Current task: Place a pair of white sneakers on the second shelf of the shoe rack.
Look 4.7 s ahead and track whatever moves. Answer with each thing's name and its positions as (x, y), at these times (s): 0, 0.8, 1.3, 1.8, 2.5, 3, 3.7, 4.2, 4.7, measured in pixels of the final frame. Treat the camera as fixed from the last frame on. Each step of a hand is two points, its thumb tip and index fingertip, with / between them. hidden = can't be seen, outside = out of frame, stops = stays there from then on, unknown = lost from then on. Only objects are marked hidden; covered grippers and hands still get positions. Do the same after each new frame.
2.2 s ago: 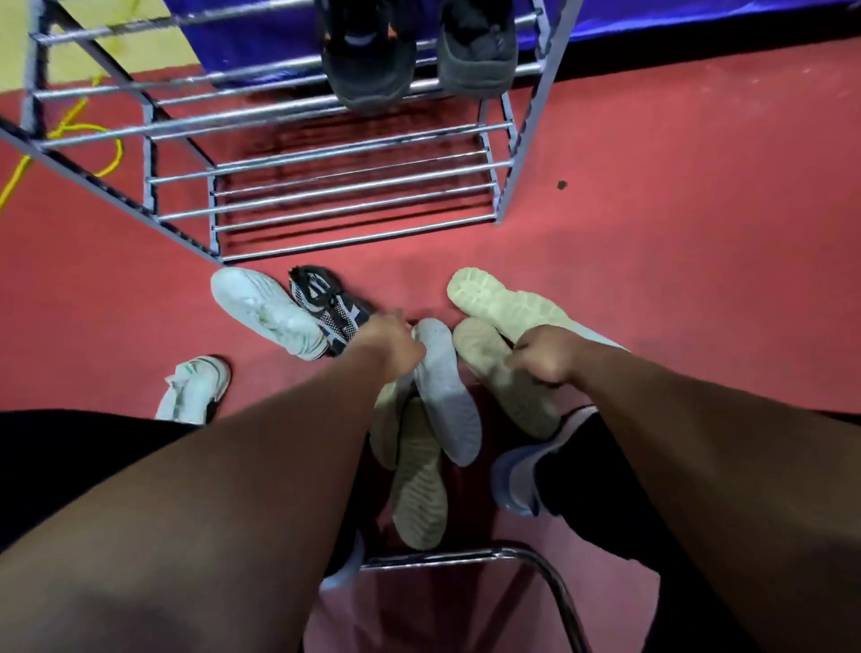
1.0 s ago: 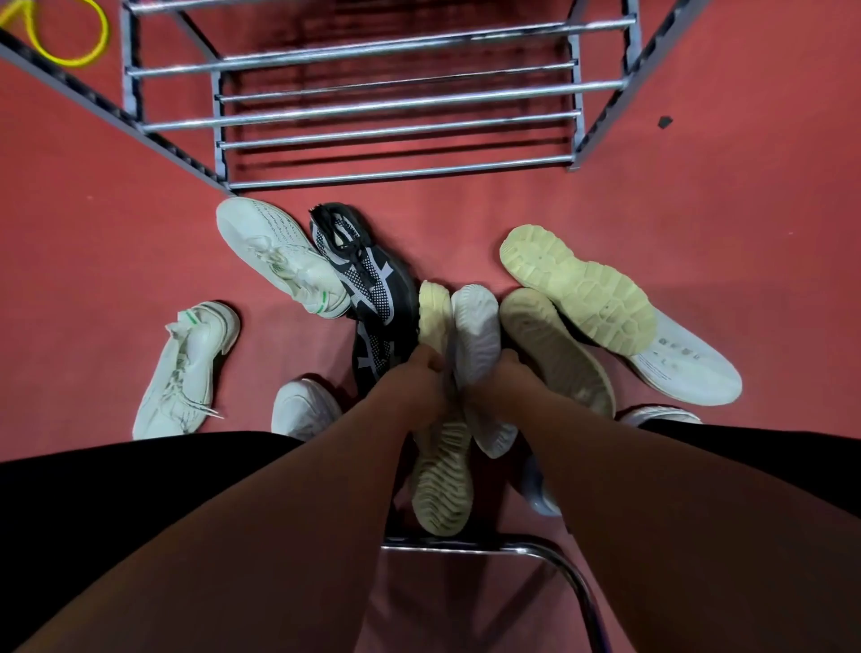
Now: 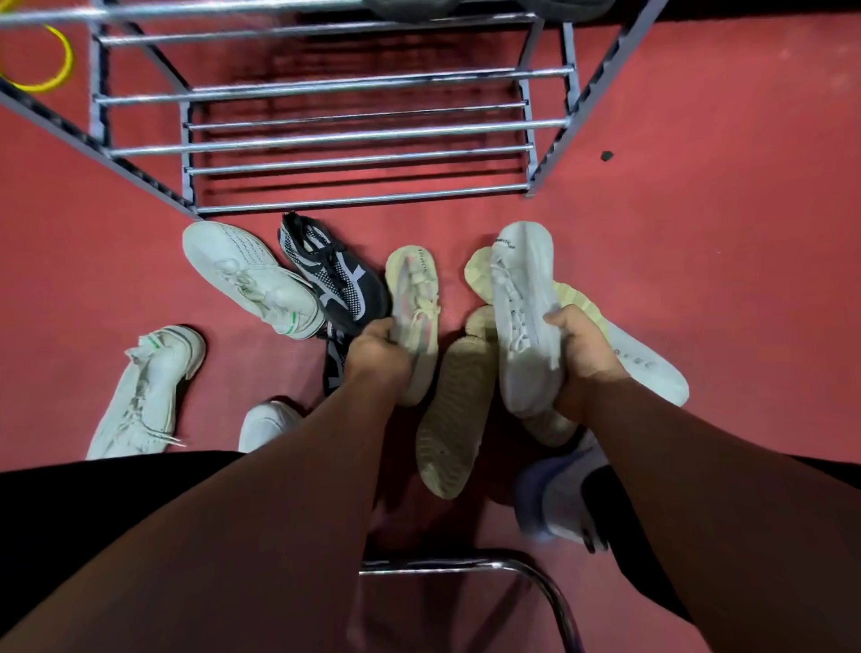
white knit sneaker: (526, 319) (429, 312) stops
white knit sneaker with black lettering: (643, 366) (643, 366) (643, 366) (643, 366) (643, 366) (643, 366) (643, 366) (643, 366) (631, 341)
beige sneaker with ribbed sole: (456, 417) (456, 417) (462, 426) (452, 418) (478, 427) (474, 429) (470, 368) (463, 353) (463, 353)
beige sneaker with ribbed sole: (518, 381) (518, 381) (518, 381) (518, 381) (518, 381) (519, 367) (532, 287) (529, 308) (529, 308)
beige sneaker with grey side stripe: (413, 320) (400, 279) stops
beige sneaker with grey side stripe: (565, 296) (565, 296) (565, 296) (538, 301) (578, 254) (591, 269) stops
left hand: (408, 334)/(402, 324) (417, 351)/(404, 343) (402, 352)/(390, 372) (440, 397)/(416, 381) (485, 369)/(473, 382) (482, 404)/(466, 391) (482, 380)/(471, 383) (376, 349)/(345, 356) (421, 348)/(407, 356)
right hand: (543, 320)/(510, 315) (477, 370)/(491, 378) (449, 353)/(472, 348) (586, 333)/(605, 344) (643, 284)/(620, 269) (559, 372)/(574, 380) (527, 347)/(532, 312) (625, 330)/(648, 331) (622, 348)/(615, 350)

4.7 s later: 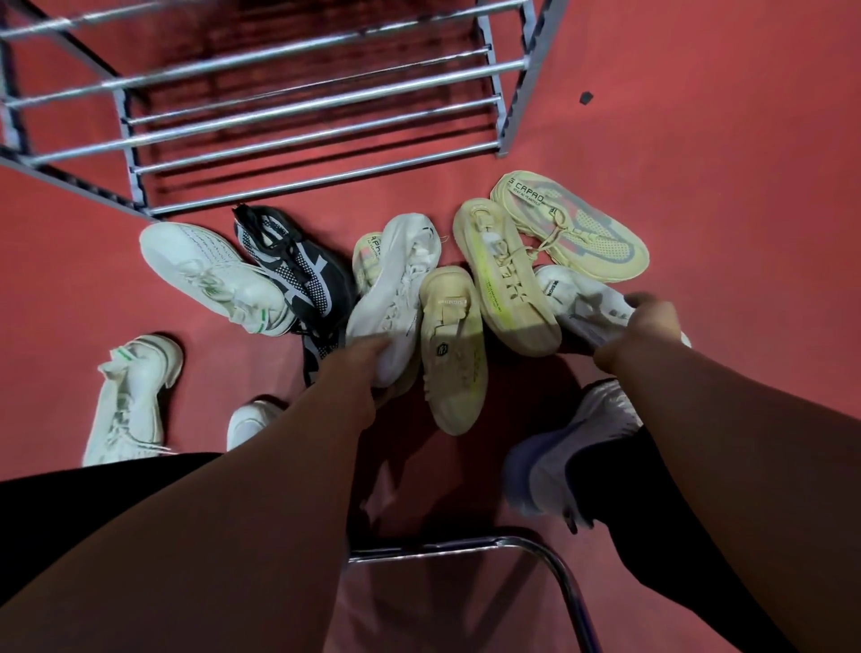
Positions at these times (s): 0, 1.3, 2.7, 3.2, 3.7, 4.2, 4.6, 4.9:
white knit sneaker: (394, 298) (327, 307) outside outside outside outside outside outside
white knit sneaker with black lettering: (605, 310) (824, 449) hidden outside outside outside outside outside
left hand: (394, 334)/(384, 343) (311, 295)/(321, 307) outside outside outside outside outside outside
right hand: (613, 312)/(607, 314) (651, 299)/(641, 283) unknown

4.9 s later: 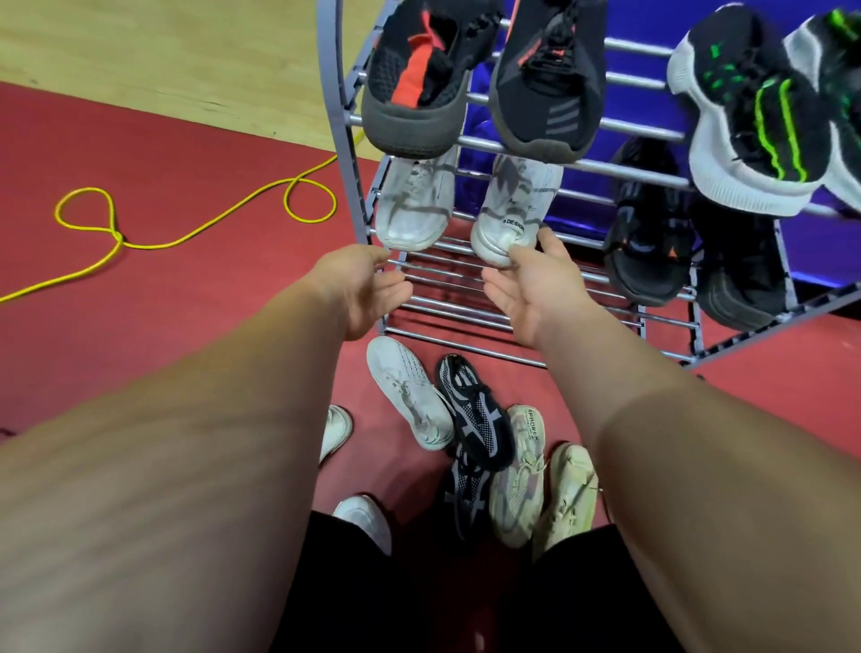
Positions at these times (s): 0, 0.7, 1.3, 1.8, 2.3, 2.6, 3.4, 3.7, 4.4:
white sneaker with green stripes: (410, 393) (410, 393) (410, 393) (400, 390) (389, 386) (418, 394) (710, 470) outside outside
white sneaker with green stripes: (335, 431) (335, 431) (335, 431) (300, 459) (300, 472) (318, 411) (543, 472) (800, 639) (737, 604)
left hand: (390, 257)/(395, 262) (290, 358)/(303, 361) (311, 421)/(317, 406) (279, 458)/(288, 435) (295, 459)/(294, 460) (316, 416)/(314, 422) (532, 436)/(542, 451) (714, 540)/(735, 557) (636, 555)/(642, 578)
right hand: (510, 250)/(538, 231) (397, 384)/(391, 385) (393, 416)/(381, 416) (399, 435)/(413, 442) (393, 418)/(394, 426) (424, 379)/(434, 400) (757, 462)/(760, 485) outside outside

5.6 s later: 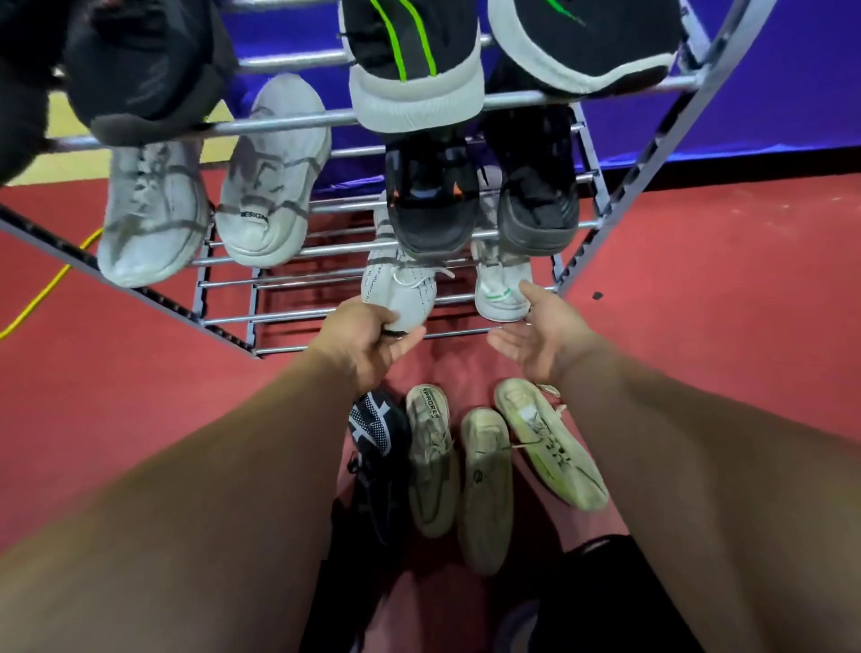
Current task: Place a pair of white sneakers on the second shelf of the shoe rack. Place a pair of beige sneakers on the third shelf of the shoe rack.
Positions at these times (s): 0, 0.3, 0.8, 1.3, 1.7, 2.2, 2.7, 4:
white sneaker with green stripes: (400, 280) (425, 274) (439, 278) (435, 259) stops
beige sneaker with ribbed sole: (486, 490) (486, 490) (486, 490) (486, 490) (486, 490) (486, 490) (486, 490) (501, 477)
beige sneaker with ribbed sole: (552, 443) (552, 443) (552, 443) (552, 443) (552, 443) (552, 443) (549, 439) (538, 412)
left hand: (399, 320)/(402, 299) (428, 282)/(433, 283) (442, 318)/(447, 319) (440, 326)/(448, 332) (471, 406)/(472, 412) (466, 436)/(473, 443) (466, 512)/(472, 521) (510, 421)/(498, 427)
right hand: (512, 285)/(502, 303) (513, 293)/(501, 303) (526, 293)/(517, 300) (550, 317)/(537, 329) (624, 386)/(616, 396) (597, 445)/(601, 460) (585, 457)/(585, 475) (567, 447)/(563, 458)

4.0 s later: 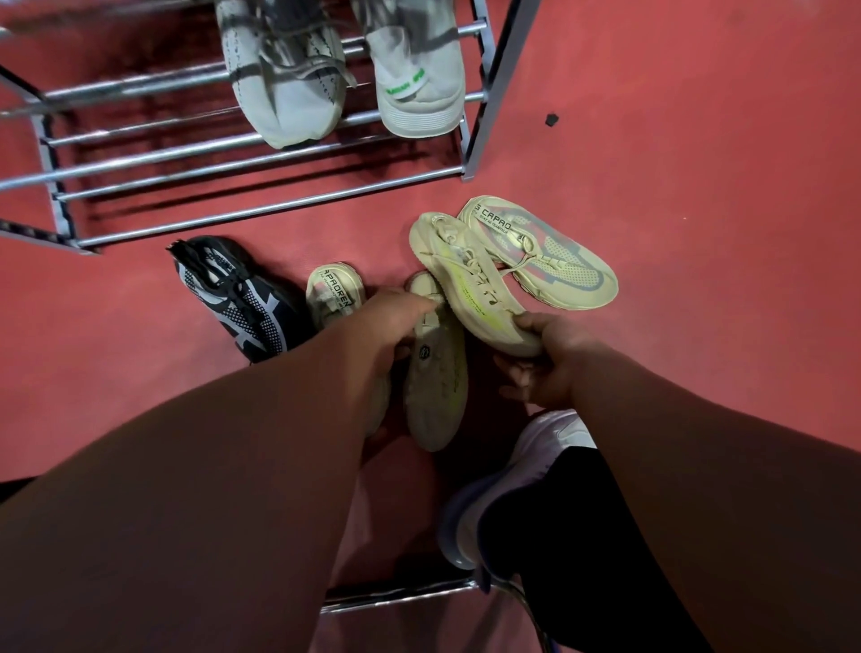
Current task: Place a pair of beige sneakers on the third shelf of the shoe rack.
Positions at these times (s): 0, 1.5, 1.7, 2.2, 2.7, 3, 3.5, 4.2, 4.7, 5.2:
beige sneaker with ribbed sole: (435, 364) (27, 427) outside outside outside outside outside stops
beige sneaker with ribbed sole: (475, 284) (287, 283) (116, 257) (55, 118) (75, 93) (75, 93) (67, 95) (56, 52) stops
left hand: (437, 301)/(424, 308) outside outside outside outside (5, 228)/(24, 215) outside outside/(6, 210) outside unknown
right hand: (508, 323)/(504, 336) (324, 293)/(333, 328) (115, 323)/(140, 315) (47, 217)/(83, 207) (75, 176)/(126, 199) (99, 163)/(140, 189) (120, 149)/(111, 153) (45, 171)/(71, 194) (3, 94)/(120, 149) unknown

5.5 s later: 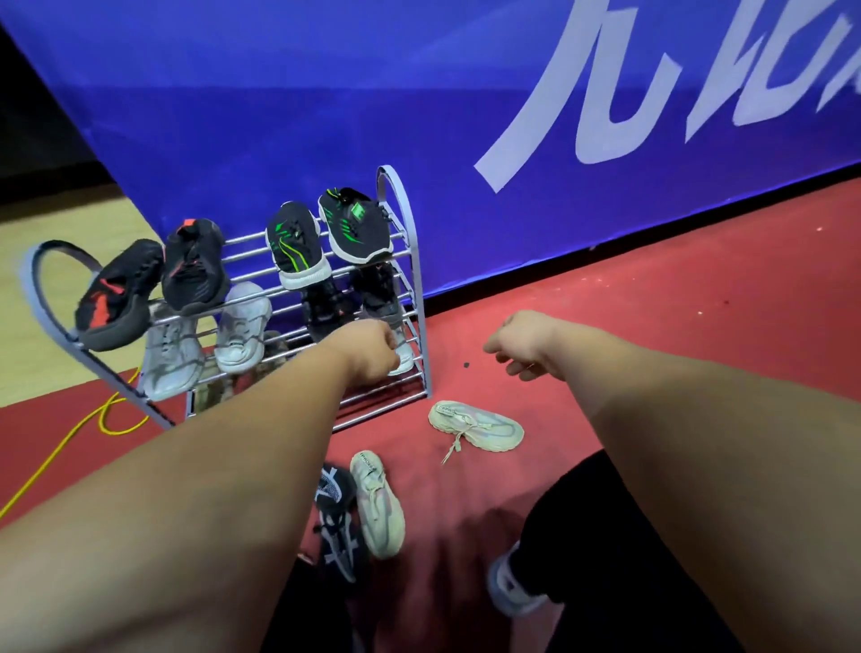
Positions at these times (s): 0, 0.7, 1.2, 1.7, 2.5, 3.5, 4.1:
beige sneaker with grey side stripe: (378, 504) (378, 504) (378, 504) (385, 519) (390, 469) (362, 433) (342, 411)
beige sneaker with grey side stripe: (476, 425) (476, 425) (480, 438) (477, 439) (453, 442) (416, 422) (402, 402)
left hand: (394, 360)/(389, 359) (389, 434)/(380, 437) (378, 445)/(367, 454) (370, 472)/(363, 473) (379, 437)/(373, 450) (362, 448)/(366, 455) (350, 429)/(350, 430)
right hand: (493, 353)/(497, 353) (485, 414)/(489, 419) (495, 424)/(494, 425) (483, 433)/(485, 438) (448, 448)/(445, 453) (415, 421)/(412, 436) (394, 414)/(391, 418)

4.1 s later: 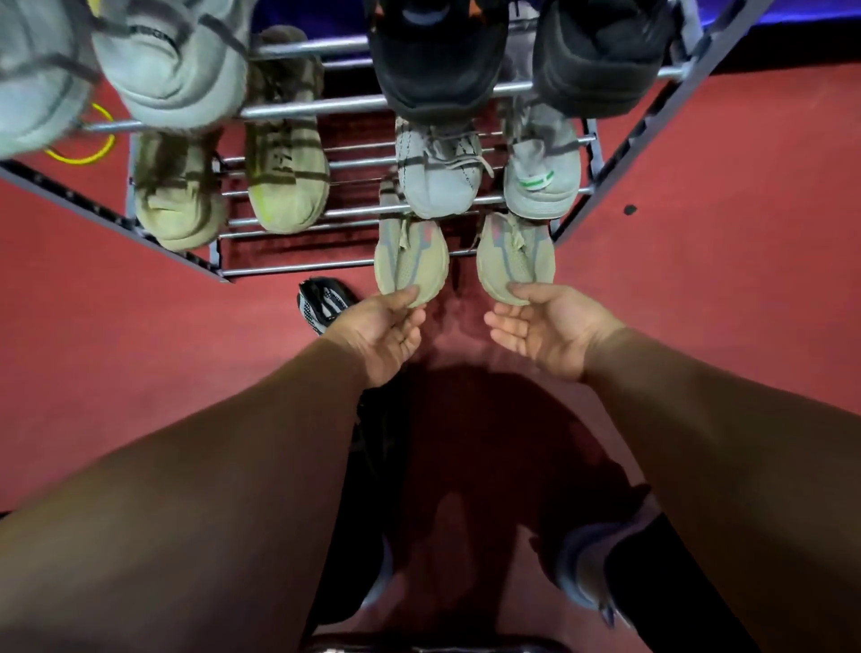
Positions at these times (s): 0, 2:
beige sneaker with grey side stripe: (410, 253) (236, 464)
beige sneaker with grey side stripe: (515, 256) (446, 488)
left hand: (421, 294)/(420, 294) (40, 442)/(80, 380)
right hand: (506, 291)/(497, 296) (389, 453)/(426, 455)

